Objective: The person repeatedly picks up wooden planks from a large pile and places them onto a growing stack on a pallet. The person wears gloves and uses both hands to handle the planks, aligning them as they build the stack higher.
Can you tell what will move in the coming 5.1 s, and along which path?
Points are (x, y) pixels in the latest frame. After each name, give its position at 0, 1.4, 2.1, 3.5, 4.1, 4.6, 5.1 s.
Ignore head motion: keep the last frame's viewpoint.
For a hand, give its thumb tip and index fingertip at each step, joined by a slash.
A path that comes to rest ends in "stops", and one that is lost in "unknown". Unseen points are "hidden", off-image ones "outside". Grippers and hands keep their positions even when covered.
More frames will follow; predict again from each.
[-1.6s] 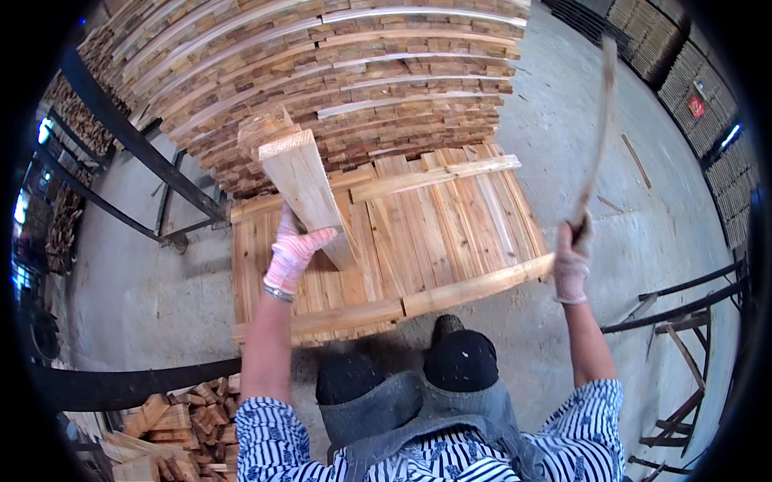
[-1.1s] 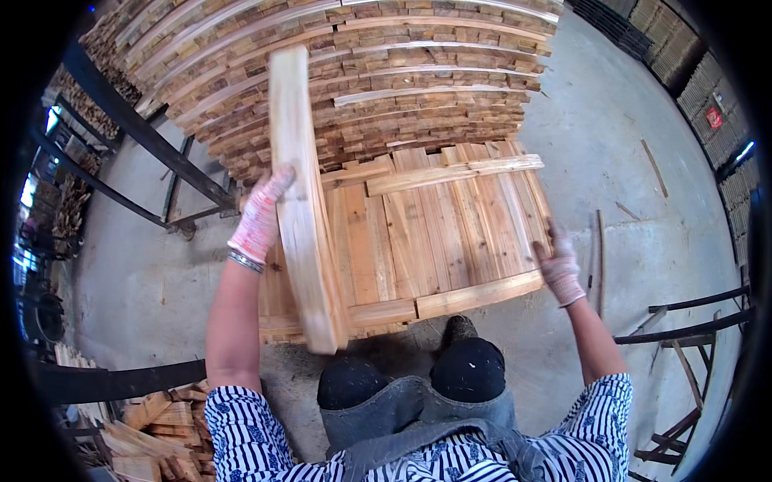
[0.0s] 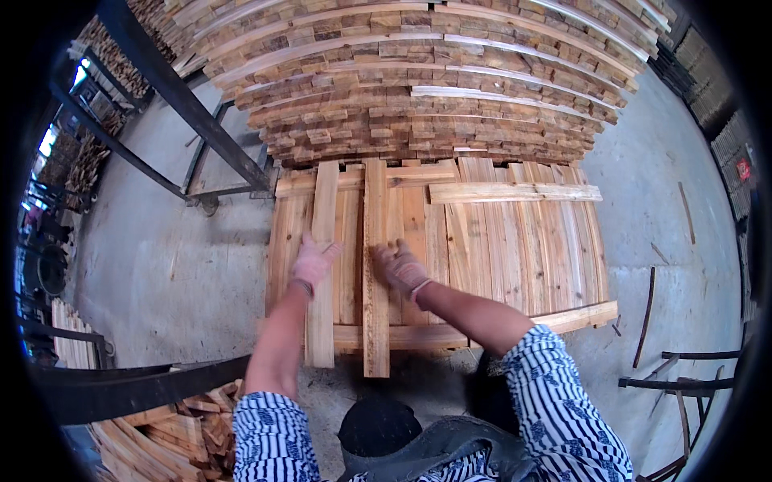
small bunch of wooden planks: (347, 263) (276, 246) (188, 469) stops
bunch of wooden planks: hidden (144, 459) (144, 459) (203, 449) (234, 466) (229, 474) (231, 464)
left hand: (338, 242)/(307, 228) (290, 248)/(280, 245) outside outside outside outside outside
right hand: (382, 247)/(399, 239) (296, 302)/(307, 277) (148, 441)/(156, 428) (172, 431)/(201, 436) (244, 473)/(251, 435) outside/(200, 447) outside/(240, 443)

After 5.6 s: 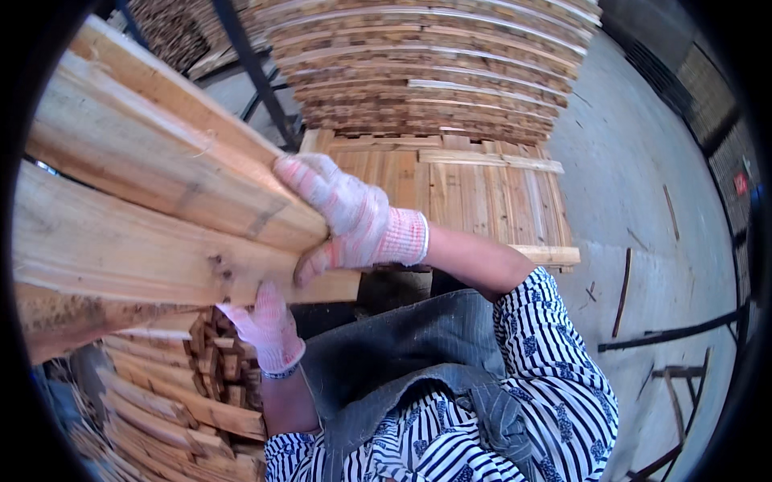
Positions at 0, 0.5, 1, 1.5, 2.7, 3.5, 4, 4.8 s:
bunch of wooden planks: (181, 205) (385, 106) (400, 106) (408, 186) (335, 196) (375, 208) (337, 198) (331, 202)
left hand: (268, 279)/(214, 264) (381, 181)/(362, 138) (398, 171)/(380, 143) (374, 178)/(376, 185) (299, 210)/(278, 201) (304, 211)/(281, 198) (309, 209)/(287, 195) (299, 218)/(278, 204)
right hand: (304, 275)/(287, 149) (389, 183)/(417, 122) (395, 180)/(406, 142) (431, 187)/(432, 188) (339, 209)/(349, 209) (440, 188)/(439, 193) (349, 195)/(366, 192) (353, 197)/(372, 183)

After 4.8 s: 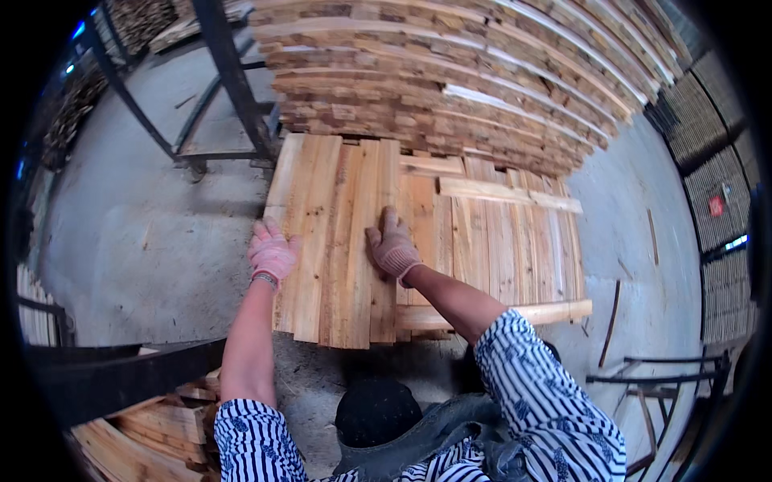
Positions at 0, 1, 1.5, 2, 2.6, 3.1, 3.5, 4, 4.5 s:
bunch of wooden planks: (350, 241) (355, 455) stops
bunch of wooden planks: hidden outside outside outside (218, 465) (219, 460) outside outside hidden
left hand: (294, 242)/(267, 220) outside outside outside (370, 471)/(344, 445) outside/(250, 457) outside outside (369, 415)/(127, 118)
right hand: (371, 230)/(393, 211) (216, 390)/(224, 381) (161, 471)/(158, 424) outside/(143, 434) outside/(237, 412) (243, 447)/(243, 411) outside/(291, 467) outside (423, 329)/(428, 116)

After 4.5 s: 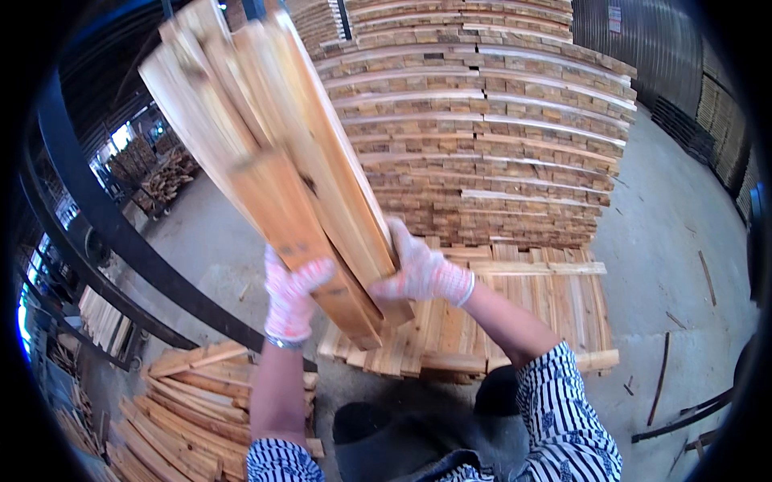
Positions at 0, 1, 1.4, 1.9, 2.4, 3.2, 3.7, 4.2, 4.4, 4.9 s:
bunch of wooden planks: (289, 187) (468, 275) (501, 308) (501, 312) (480, 308) (492, 307) (462, 304) (454, 300) (437, 306) (437, 306)
left hand: (327, 266)/(297, 223) (452, 279)/(453, 270) (478, 296)/(469, 298) (479, 319)/(455, 289) (451, 311)/(441, 284) (436, 323)/(420, 300) (431, 326)/(413, 304) (431, 324)/(413, 302) (442, 319)/(424, 295) (363, 397)/(359, 386)
right hand: (371, 292)/(380, 220) (474, 292)/(470, 289) (526, 316)/(541, 290) (529, 312)/(542, 289) (466, 308)/(479, 304) (538, 311)/(552, 292) (464, 308)/(483, 295) (483, 304)/(496, 289) (488, 314)/(493, 297) (456, 303)/(463, 291)

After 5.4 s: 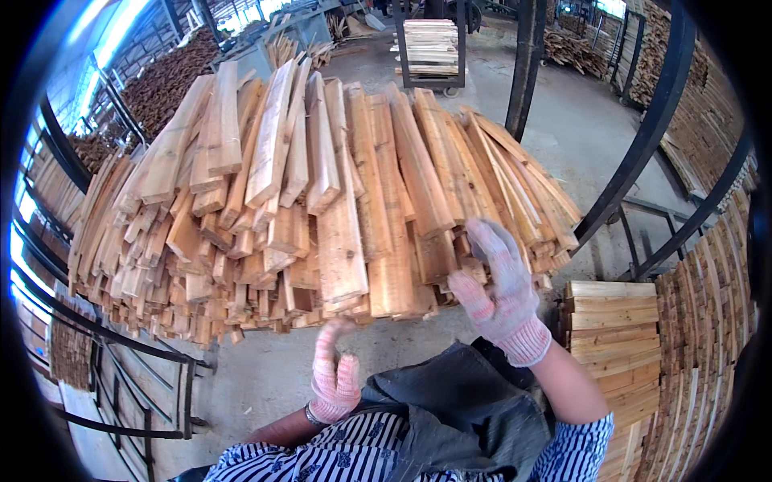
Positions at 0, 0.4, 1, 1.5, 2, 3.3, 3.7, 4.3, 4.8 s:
large bunch of wooden planks: (368, 187) (368, 187) (404, 145) (412, 170) (411, 184) (405, 179) (433, 204) (469, 260) (467, 264)
left hand: (347, 353)/(337, 320) (369, 332)/(327, 284) (476, 259)/(440, 191) (408, 298)/(364, 223) (395, 318)/(407, 257) (382, 234)/(399, 226) (471, 316)/(467, 277) (438, 365)/(448, 311) (423, 351)/(452, 336)
right hand: (450, 281)/(479, 222) (385, 303)/(418, 236) (463, 134)/(464, 122) (445, 185)/(456, 165) (486, 214)/(481, 220) (411, 178)/(455, 146) (479, 225)/(499, 186) (548, 226)/(535, 218) (488, 254)/(523, 197)

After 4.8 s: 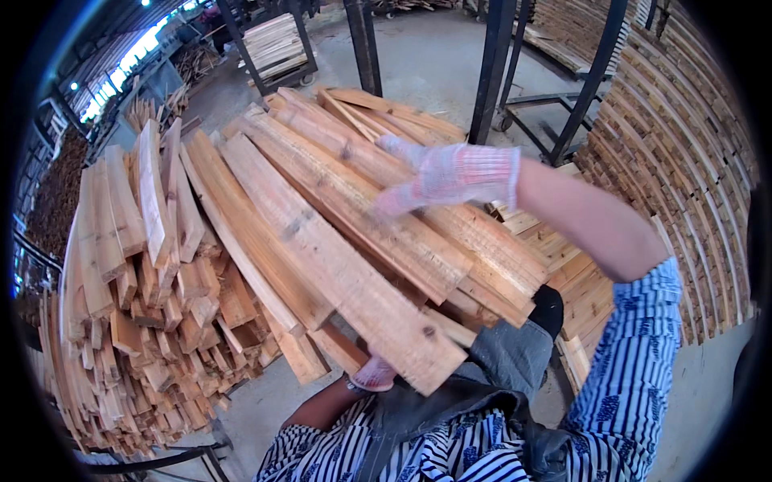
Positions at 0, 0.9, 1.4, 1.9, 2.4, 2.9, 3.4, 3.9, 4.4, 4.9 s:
large bunch of wooden planks: (374, 229) (374, 237) (383, 231) (510, 168) (615, 166) (613, 208) (607, 212) (600, 210) stops
left hand: (370, 327)/(392, 300) (363, 315)/(396, 287) (393, 306)/(406, 284) (455, 233)/(438, 201) (587, 231)/(583, 199) (615, 196)/(604, 161) (618, 202)/(603, 165) (620, 201)/(609, 165) (621, 204)/(613, 172) (617, 204)/(607, 174)
right hand: (370, 211)/(389, 142) (403, 194)/(394, 188) (449, 278)/(438, 219) (570, 274)/(578, 168) (604, 256)/(636, 219) (616, 216)/(634, 230) (638, 284)/(652, 297) (621, 316)/(627, 324) (605, 296)/(620, 304) (611, 277)/(628, 286)

